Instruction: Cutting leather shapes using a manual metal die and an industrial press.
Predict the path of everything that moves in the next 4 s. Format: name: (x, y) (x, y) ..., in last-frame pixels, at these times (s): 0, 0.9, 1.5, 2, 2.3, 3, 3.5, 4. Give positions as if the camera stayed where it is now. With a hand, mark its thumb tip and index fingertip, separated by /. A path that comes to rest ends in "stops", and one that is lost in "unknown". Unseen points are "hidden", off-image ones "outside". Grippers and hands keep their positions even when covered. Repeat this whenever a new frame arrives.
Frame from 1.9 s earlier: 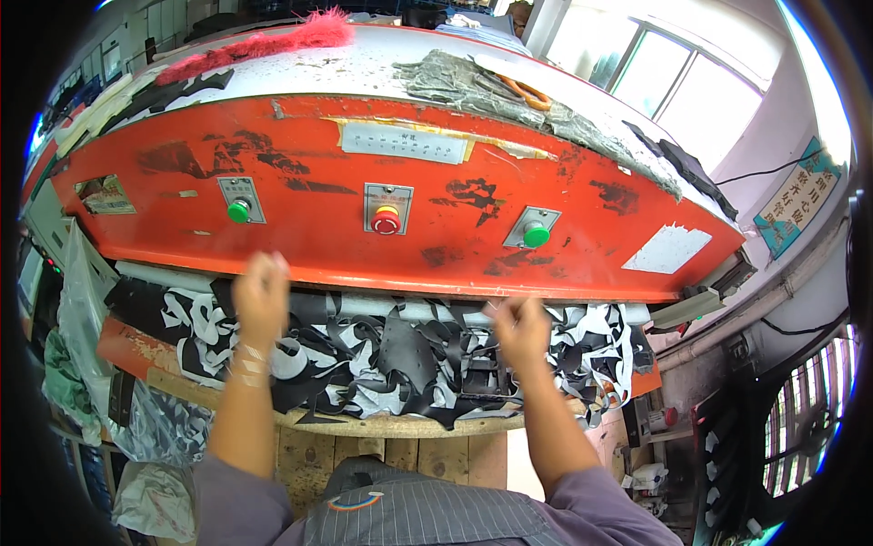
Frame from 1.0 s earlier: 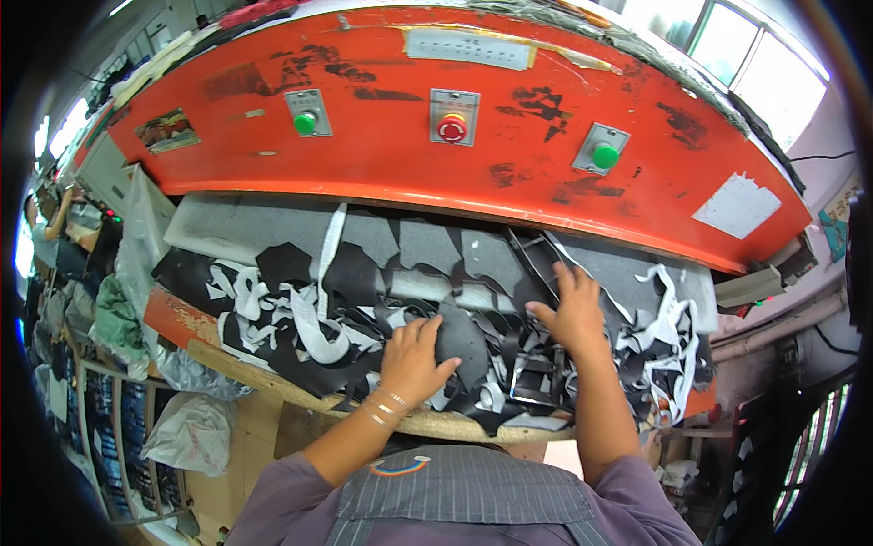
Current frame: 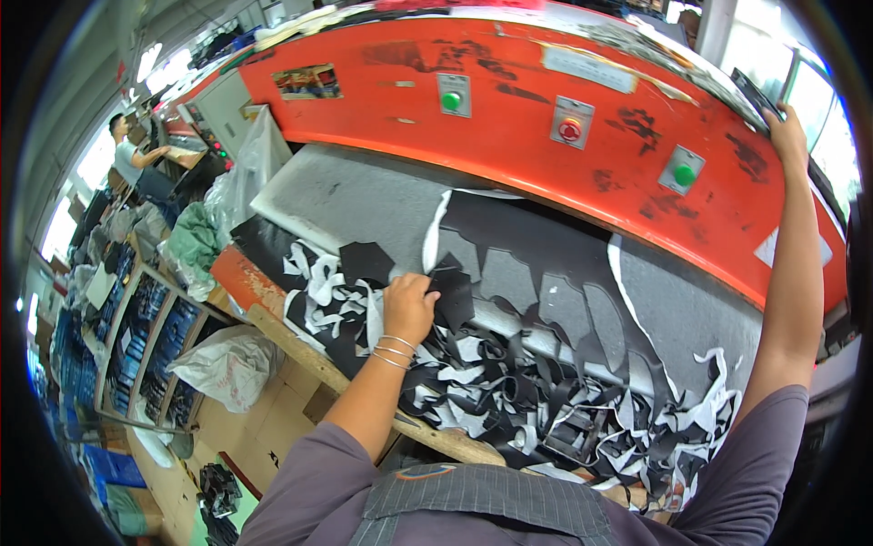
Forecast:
small metal cutting die: (573, 431) (573, 431) (557, 406) (553, 415) (526, 355) (444, 233) (453, 235) (408, 249)
long dark metal cutting die: (757, 98) (727, 97) stops
black leather sheet with white edges: (529, 243) (521, 249) (536, 251) (500, 250) (481, 245) (511, 232) stops
sliding press table with grey cutting board: (471, 314) (471, 314) (471, 314) (471, 314) (471, 314) (471, 314) (449, 305) (447, 301)
large black leather cutout: (447, 293) (268, 251) (263, 246) stops
left hand: (428, 298)/(418, 285) (265, 250)/(240, 236) (435, 263)/(438, 243) (430, 268)/(435, 250) (422, 266)/(427, 248) (420, 262)/(421, 239) (421, 261)/(424, 243) (376, 206)/(378, 205)
right hand: (759, 102)/(775, 97) (617, 353)/(627, 348) (564, 421)/(575, 407) (572, 424)/(578, 405) (551, 355)/(553, 341) (458, 281)/(500, 237) (465, 284)/(498, 239) (640, 235)/(689, 225)

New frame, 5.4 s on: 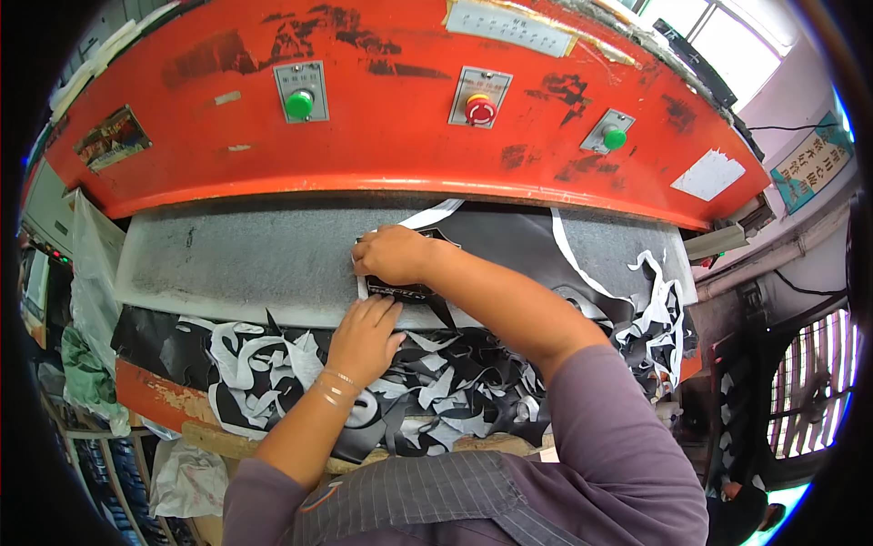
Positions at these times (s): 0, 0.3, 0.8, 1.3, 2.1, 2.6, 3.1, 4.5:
small metal cutting die: (406, 269) (422, 225) (507, 266) (521, 264) (480, 259) (419, 325) (464, 278) (481, 279)
black leather sheet with white edges: (507, 239) (507, 239) (481, 221) stops
black leather cutout with white backing: hidden hidden hidden hidden hidden (402, 340) (303, 362) (304, 353)
left hand: (402, 340)/(397, 309) (401, 335)/(398, 301) (452, 284)/(458, 245) (432, 267)/(431, 248) (433, 292)/(435, 263) (422, 382)/(394, 295) (316, 351)/(287, 307) (314, 239)/(318, 236)
right hand: (371, 269)/(364, 267) (457, 202)/(439, 187) (537, 272)/(536, 277) (549, 272)/(546, 278) (488, 303)/(516, 275) (433, 410)/(422, 341) (473, 324)/(482, 286) (657, 226)/(683, 203)

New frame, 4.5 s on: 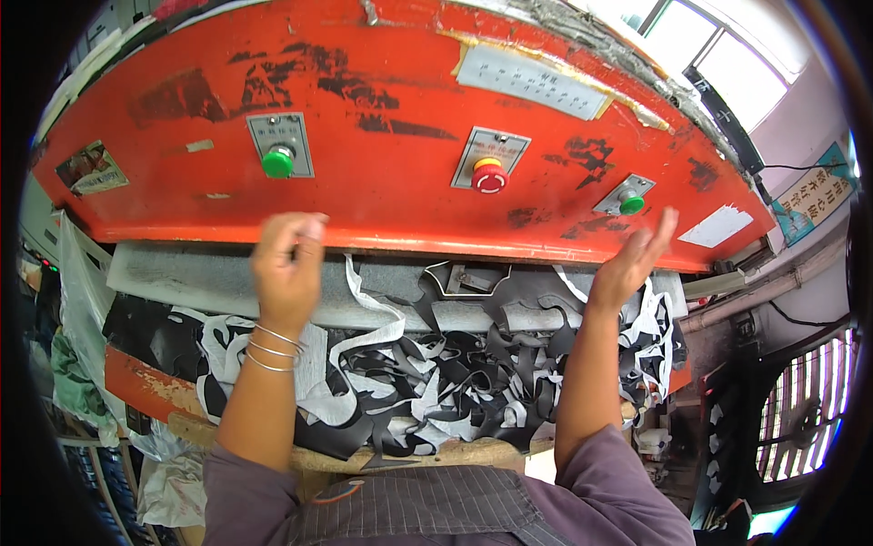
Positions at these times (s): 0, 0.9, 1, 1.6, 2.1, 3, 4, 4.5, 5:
small metal cutting die: (468, 278) (468, 278) (468, 278) (487, 251) (541, 284) (530, 256) (527, 249) (530, 245) (525, 255)
black leather sheet with white edges: (525, 284) (525, 284) (525, 284) (525, 284) (499, 223) (488, 213) stops
sliding press table with grey cutting board: (402, 334) (401, 312) (405, 310) (452, 323) stops
black leather cutout with white backing: hidden hidden hidden (445, 257) (467, 262) (346, 247) (348, 264) stops
left hand: (316, 226)/(319, 224) (398, 460)/(396, 440) (398, 459)/(396, 437) (407, 242)/(420, 224) (461, 266)/(455, 236) (353, 251)/(330, 243) (502, 284)/(500, 273) (498, 284)/(498, 268) (491, 287)/(487, 273)
right hand: (642, 229)/(667, 209) (433, 459)/(430, 435) (436, 460)/(430, 433) (479, 280)/(505, 233) (531, 316)/(552, 265) (534, 290)/(539, 229) (535, 286)/(549, 232) (540, 245)/(545, 205) (546, 248)/(546, 253)

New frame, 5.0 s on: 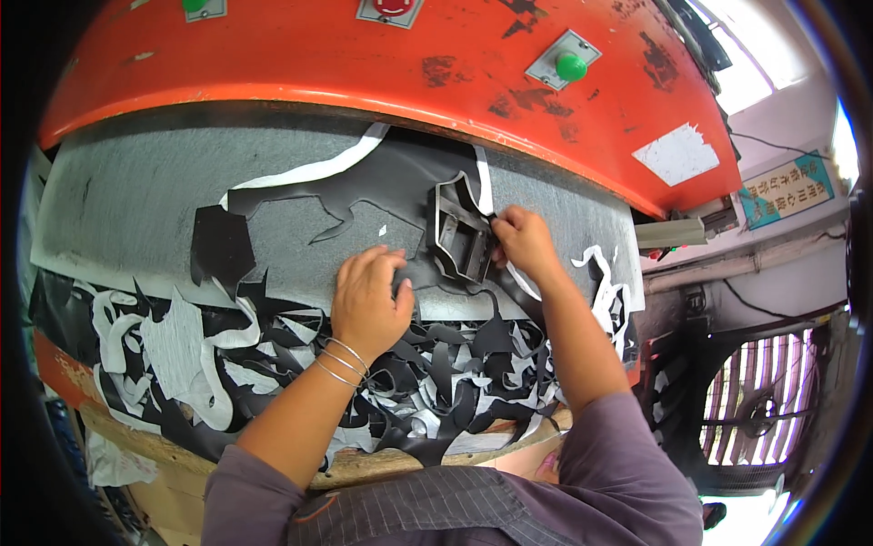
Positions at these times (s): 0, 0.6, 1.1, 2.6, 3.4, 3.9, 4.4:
sliding press table with grey cutting board: (355, 307) (355, 307) (355, 307) (355, 307) (355, 307) (368, 310) (336, 418)
left hand: (406, 280)/(400, 261) (412, 284)/(405, 257) (416, 207)/(415, 188) (405, 234)/(412, 189) (403, 214)/(416, 184) (405, 215)/(419, 182) unknown
right hand: (493, 223)/(493, 229) (503, 272)/(506, 253) (485, 279)/(498, 253) (470, 267)/(497, 198) (469, 260)/(502, 192) (474, 264)/(502, 193) (624, 213)/(645, 202)

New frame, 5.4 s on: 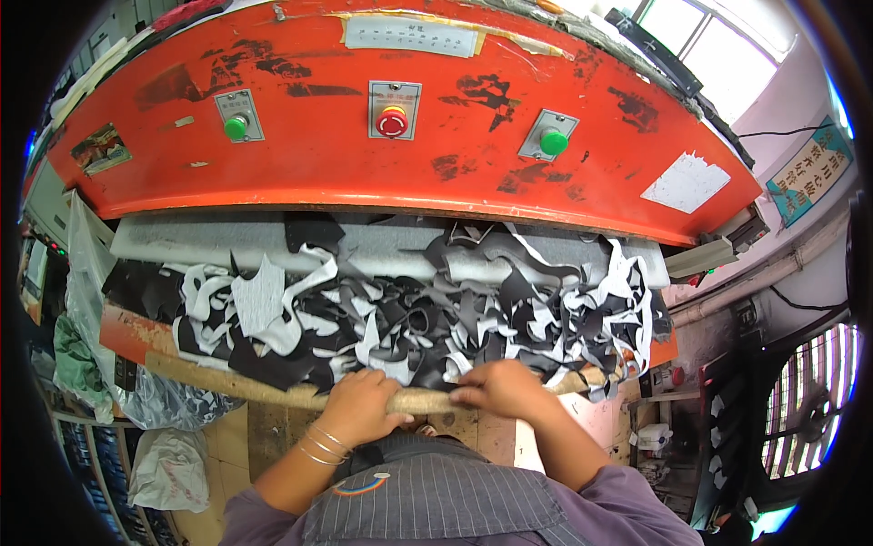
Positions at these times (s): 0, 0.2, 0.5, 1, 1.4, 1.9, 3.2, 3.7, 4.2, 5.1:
small metal cutting die: hidden (480, 210) (475, 217) (543, 226) (543, 212) (456, 185) (454, 193) (457, 195) (455, 217) (455, 217)
black leather sheet with white edges: (471, 239) (471, 239) (442, 187) (457, 197) stops
black leather cutout with white backing: hidden hidden hidden (520, 227) (503, 251) (475, 286) (323, 236) stops
left hand: (406, 410)/(396, 386) (439, 288)/(427, 278) (389, 199)/(375, 191) (454, 236)/(442, 226) (493, 271)/(487, 261) (483, 298)/(476, 265) (415, 199)/(422, 174) (416, 200)/(430, 177) (308, 98)/(309, 105) (417, 396)/(408, 397)
right hand: (457, 392)/(466, 369) (450, 240)/(482, 221) (484, 230)/(489, 210) (567, 235)/(550, 220) (531, 219)/(531, 203) (425, 199)/(453, 192) (470, 211)/(477, 191) (469, 211)/(479, 192) (548, 120)/(560, 119) (448, 420)/(452, 400)

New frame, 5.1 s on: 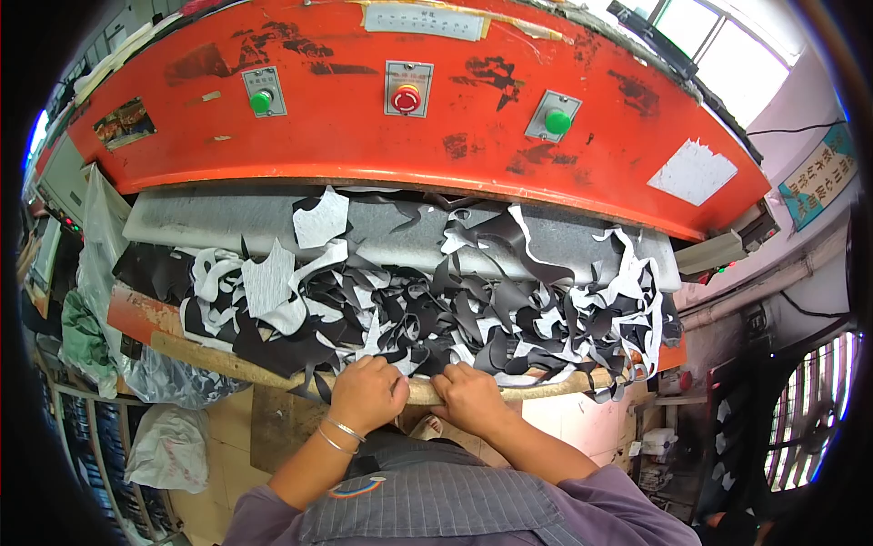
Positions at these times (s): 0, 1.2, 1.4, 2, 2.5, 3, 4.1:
small metal cutting die: (457, 202) (541, 185) (476, 187) (464, 182) (467, 178) (465, 169) (469, 176)
black leather sheet with white edges: (477, 221) (467, 163) (455, 175) stops
sliding press table with grey cutting board: (398, 280) (424, 249) stops
black leather cutout with white backing: hidden (453, 229) (464, 238) (432, 254) (421, 298) (386, 307) (379, 295)
left hand: (405, 381)/(396, 381) (432, 222)/(419, 195) (463, 227)/(448, 200) (426, 249)/(418, 240) (400, 296)/(404, 288) (374, 297)/(373, 255) (434, 164)/(440, 143)
right hand: (437, 408)/(443, 387) (533, 192)/(541, 175) (486, 199)/(490, 166) (491, 195)/(465, 172) (440, 200)/(469, 183) (437, 189)/(458, 185) (482, 200)/(500, 168)

